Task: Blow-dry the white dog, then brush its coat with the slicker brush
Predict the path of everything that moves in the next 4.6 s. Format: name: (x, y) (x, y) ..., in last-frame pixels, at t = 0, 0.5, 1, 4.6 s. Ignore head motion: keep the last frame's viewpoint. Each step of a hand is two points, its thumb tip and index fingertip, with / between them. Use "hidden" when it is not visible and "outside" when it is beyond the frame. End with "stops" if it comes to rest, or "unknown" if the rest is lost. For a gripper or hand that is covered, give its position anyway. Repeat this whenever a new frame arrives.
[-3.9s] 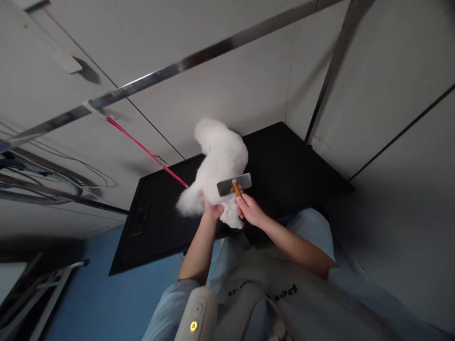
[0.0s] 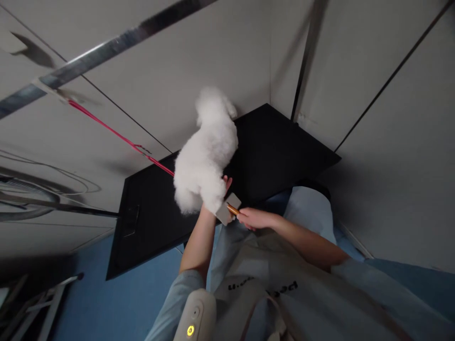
fluffy white dog: hidden (206, 151) (208, 144) (200, 133)
slicker brush with orange handle: (230, 209) (236, 219) (236, 195) (219, 195)
right hand: (238, 215)/(242, 220) (241, 221)/(245, 229) (241, 213)/(241, 221) (220, 190)/(227, 195)

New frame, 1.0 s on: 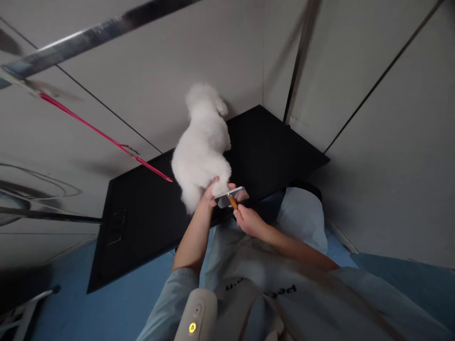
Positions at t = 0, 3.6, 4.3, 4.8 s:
fluffy white dog: (202, 147) (193, 135) (195, 128) (196, 125)
slicker brush with orange handle: (232, 199) (214, 199) (205, 151) (196, 163)
left hand: (216, 181)/(230, 186) (174, 165)/(178, 166) (151, 169)/(140, 170) (158, 166)/(147, 168)
right hand: (237, 217)/(238, 225) (215, 194)/(222, 198) (211, 156)/(210, 159) (205, 159)/(202, 162)

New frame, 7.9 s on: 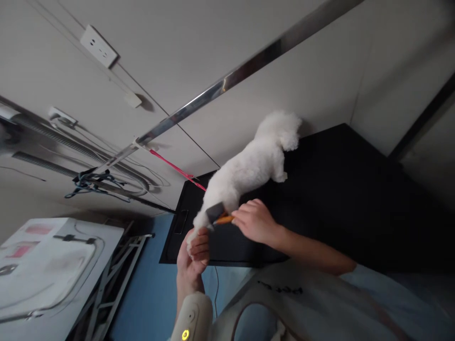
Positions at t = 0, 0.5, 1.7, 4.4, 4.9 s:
slicker brush with orange handle: (220, 219) (235, 203) (220, 236) (305, 199) (325, 227)
left hand: (199, 230)/(196, 233) (199, 232)/(195, 237) (201, 247)/(199, 265) unknown
right hand: (240, 209)/(242, 211) (245, 203)/(244, 206) (237, 220)/(238, 222) (315, 203)/(314, 206) (328, 223)/(334, 224)

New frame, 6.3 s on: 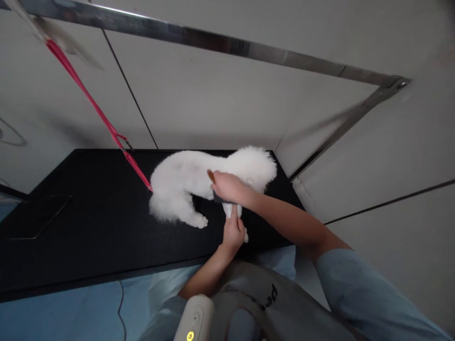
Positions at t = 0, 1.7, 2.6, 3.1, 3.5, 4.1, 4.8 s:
fluffy white dog: (198, 172) (260, 158) (276, 120) (256, 77) (243, 70) (254, 90) (229, 104)
slicker brush with orange handle: (215, 188) hidden (208, 177) (207, 184) (202, 182) (208, 171) (205, 181)
left hand: (240, 219)/(236, 204) (253, 166)/(260, 165) (257, 76)/(269, 67) unknown

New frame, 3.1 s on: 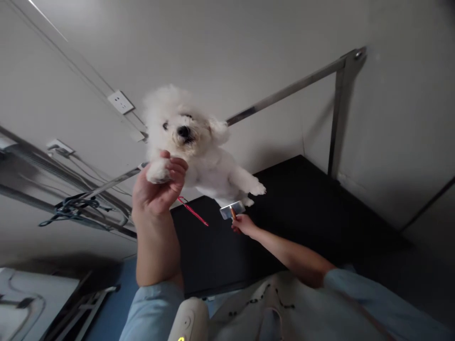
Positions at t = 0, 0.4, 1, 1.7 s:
fluffy white dog: (203, 159) (201, 156) (210, 159) (204, 170)
slicker brush with orange handle: (232, 211) (231, 211) (232, 201) (225, 210)
left hand: (166, 157)/(163, 155) (157, 160)/(152, 154) (167, 165)/(161, 158) (168, 190)/(162, 185)

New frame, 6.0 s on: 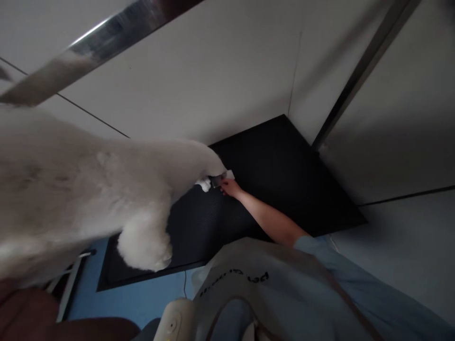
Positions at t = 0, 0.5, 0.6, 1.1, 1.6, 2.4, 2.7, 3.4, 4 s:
fluffy white dog: hidden hidden hidden (189, 181) (184, 181) (178, 178) (181, 181) (182, 178) (177, 183)
slicker brush with orange handle: (222, 179) (244, 199) (252, 206) (209, 193) (200, 210) (197, 208) (184, 207) (180, 195) (183, 209)
right hand: (221, 188)/(220, 189) (242, 207)/(245, 203) (249, 202)/(253, 203) (215, 192)/(221, 190) (200, 195)/(208, 193) (199, 217)/(196, 211) (191, 208)/(188, 209) (182, 202)/(183, 207) (183, 209)/(186, 212)

